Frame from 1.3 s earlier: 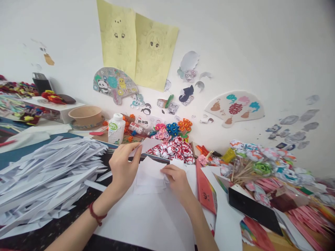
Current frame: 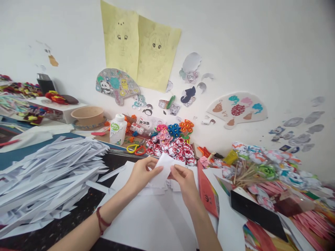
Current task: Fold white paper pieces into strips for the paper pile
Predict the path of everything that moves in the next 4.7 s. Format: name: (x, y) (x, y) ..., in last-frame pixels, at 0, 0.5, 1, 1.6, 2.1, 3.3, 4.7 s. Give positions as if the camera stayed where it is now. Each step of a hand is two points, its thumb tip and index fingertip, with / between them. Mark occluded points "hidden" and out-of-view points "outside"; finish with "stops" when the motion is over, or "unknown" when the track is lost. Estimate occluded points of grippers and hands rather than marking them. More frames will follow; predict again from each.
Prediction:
small white paper piece: (163, 171) (163, 173) (162, 174) (162, 176) (161, 177) (164, 182) (167, 180)
left hand: (163, 167)/(162, 165) (164, 166)/(164, 168) (164, 168)/(163, 168) (165, 169)/(164, 171) (165, 170)/(162, 173) (163, 167)/(159, 177) (162, 173)/(157, 181)
right hand: (171, 167)/(165, 168) (170, 168)/(169, 176) (169, 169)/(169, 177) (172, 167)/(170, 175) (171, 168)/(169, 177) (173, 170)/(173, 177) unknown

